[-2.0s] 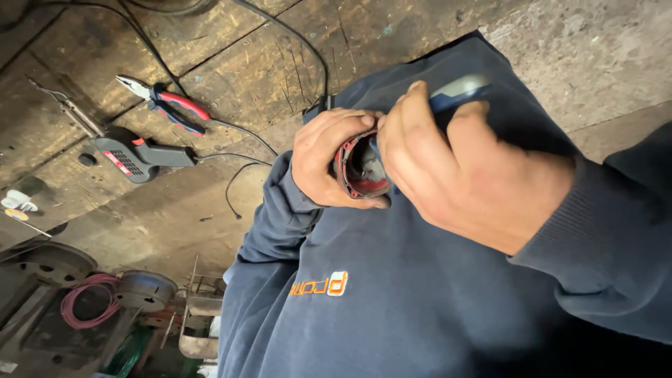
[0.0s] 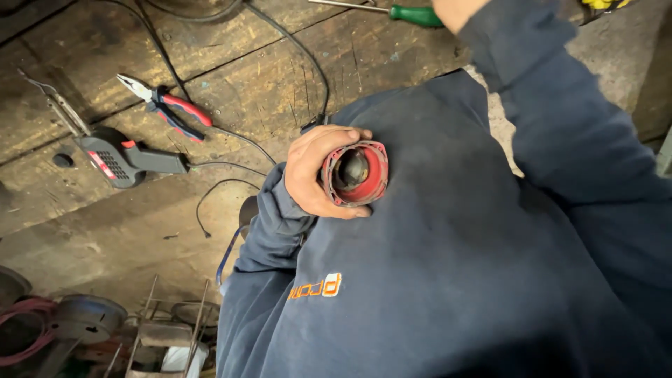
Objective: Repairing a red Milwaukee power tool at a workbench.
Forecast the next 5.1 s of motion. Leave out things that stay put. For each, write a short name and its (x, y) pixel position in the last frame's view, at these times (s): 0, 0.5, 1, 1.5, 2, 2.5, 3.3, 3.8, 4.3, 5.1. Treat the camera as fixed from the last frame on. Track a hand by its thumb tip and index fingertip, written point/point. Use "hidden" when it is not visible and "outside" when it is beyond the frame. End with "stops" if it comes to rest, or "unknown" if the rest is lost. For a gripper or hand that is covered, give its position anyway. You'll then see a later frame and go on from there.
red Milwaukee power tool housing: (356, 174) (366, 169) (363, 182) (374, 147) (390, 136) (412, 138) (389, 150) (369, 148) (382, 154) (383, 204)
left hand: (370, 213)/(354, 136) (377, 208)/(366, 129) (361, 227)/(374, 145) (378, 197)/(385, 107) (407, 163)/(404, 114) (433, 171)/(428, 123) (422, 133)/(425, 118) (413, 114)/(408, 115) (418, 151)/(409, 120) (358, 246)/(412, 187)

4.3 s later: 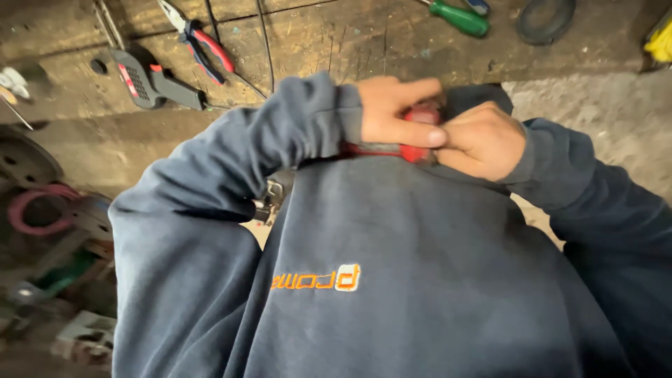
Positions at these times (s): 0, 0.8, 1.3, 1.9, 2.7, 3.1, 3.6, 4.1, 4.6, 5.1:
red Milwaukee power tool housing: (399, 139) (382, 187) (277, 190) (325, 82) (289, 71) (306, 98) (324, 97) (322, 84) (336, 61) (346, 66)
left hand: (437, 144)/(439, 111) (341, 223)/(418, 178) (255, 244)/(317, 155) (345, 153)/(293, 18) (318, 161)/outside (322, 176)/(272, 40) (330, 171)/(298, 46) (343, 144)/(284, 37) (372, 109)/(298, 15) (383, 100)/(315, 4)
right hand: (438, 155)/(435, 148) (497, 137)/(494, 115) (397, 151)/(382, 90) (359, 165)/(299, 81) (309, 130)/outside (321, 160)/(301, 14) (342, 159)/(324, 49) (362, 134)/(353, 41) (376, 153)/(360, 88) (377, 136)/(364, 98)

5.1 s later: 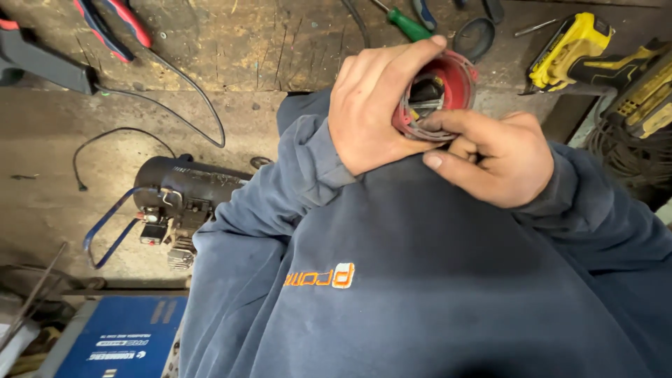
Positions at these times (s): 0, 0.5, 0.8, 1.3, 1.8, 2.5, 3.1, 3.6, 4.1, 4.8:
red Milwaukee power tool housing: (435, 97) (426, 124) (417, 139) (417, 132) (420, 127) (437, 67) (416, 130) (414, 142) (424, 128) (420, 132)
left hand: (450, 129)/(436, 39) (438, 150)/(433, 82) (423, 158)/(423, 109) (424, 146)/(418, 101) (433, 162)/(421, 94) (441, 120)/(417, 18) (421, 152)/(425, 71) (423, 161)/(422, 93) (430, 150)/(430, 78) (435, 114)/(477, 80)
right hand: (434, 160)/(430, 125) (445, 174)/(432, 136) (457, 183)/(444, 146) (442, 198)/(417, 159) (444, 198)/(415, 152) (462, 132)/(444, 96) (459, 205)/(409, 159) (470, 194)/(441, 160) (472, 196)/(451, 151) (456, 208)/(460, 168)

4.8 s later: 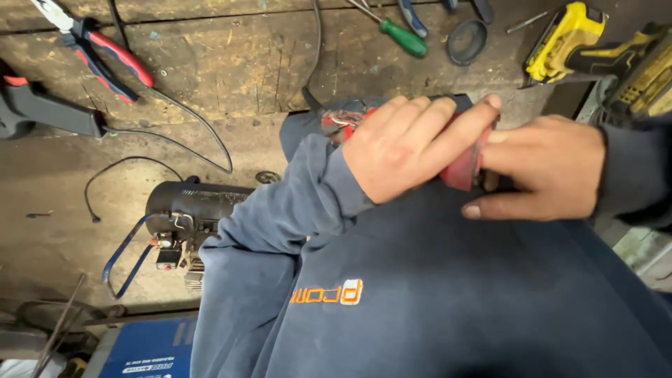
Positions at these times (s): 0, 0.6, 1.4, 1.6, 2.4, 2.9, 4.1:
red Milwaukee power tool housing: (430, 145) (430, 137) (442, 106) (441, 98) (418, 99) (422, 115) (411, 151)
left hand: (445, 128)/(484, 93) (453, 125)/(488, 77) (412, 177)/(434, 159) (395, 183)/(392, 149) (427, 144)/(412, 69) (423, 156)/(419, 78) (412, 193)/(424, 118)
right hand: (474, 215)/(473, 175) (444, 191)/(457, 169) (514, 132)/(481, 128) (544, 106)/(482, 102) (511, 90)/(479, 108) (472, 121)/(450, 102) (501, 182)/(451, 166)

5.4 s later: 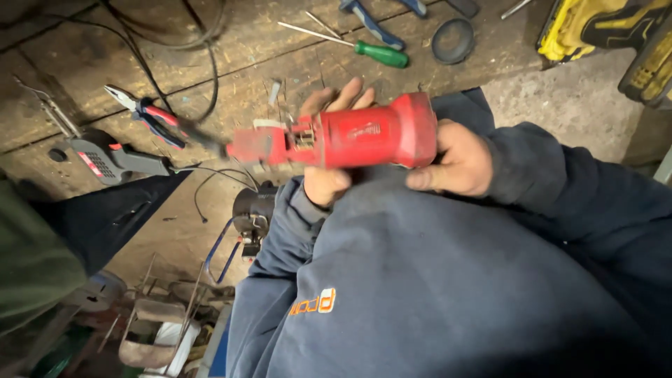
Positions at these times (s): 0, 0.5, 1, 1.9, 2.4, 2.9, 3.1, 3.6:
red Milwaukee power tool housing: (341, 136) (263, 173) (250, 178) (255, 177) (250, 177) (299, 168) (306, 165) (301, 192)
left hand: (343, 183)/(330, 96) (200, 193)/(262, 129) (187, 200)/(251, 137) (192, 195)/(256, 136) (212, 180)/(272, 132) (253, 154)/(308, 120) (299, 156)/(311, 128) (336, 187)/(276, 134)
right hand: (409, 186)/(395, 165) (389, 184)/(374, 171) (374, 177)/(362, 162) (373, 175)/(360, 158) (373, 172)/(360, 156) (311, 223)/(268, 137) (306, 215)/(279, 137) (325, 233)/(279, 161)

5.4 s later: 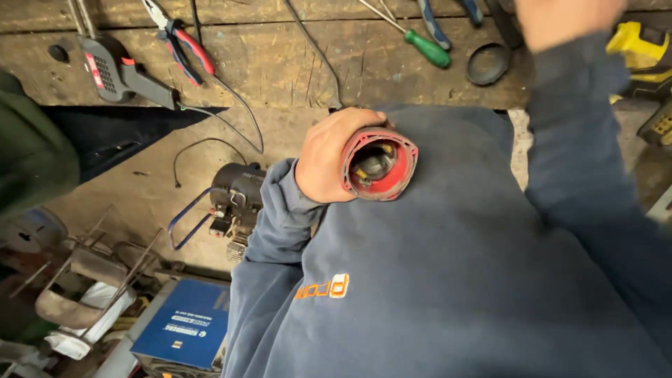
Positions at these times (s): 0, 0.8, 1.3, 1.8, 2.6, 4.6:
red Milwaukee power tool housing: (377, 163) (387, 165) (384, 169) (387, 170) (384, 171) (374, 182)
large wooden-handled screwdriver: hidden (524, 226) (477, 200) (482, 196) (492, 211) (541, 221)
left hand: (394, 174)/(382, 116) (368, 203)/(426, 132) (360, 203)/(426, 143) (363, 204)/(421, 150) (382, 195)/(414, 137) (382, 188)/(392, 147)

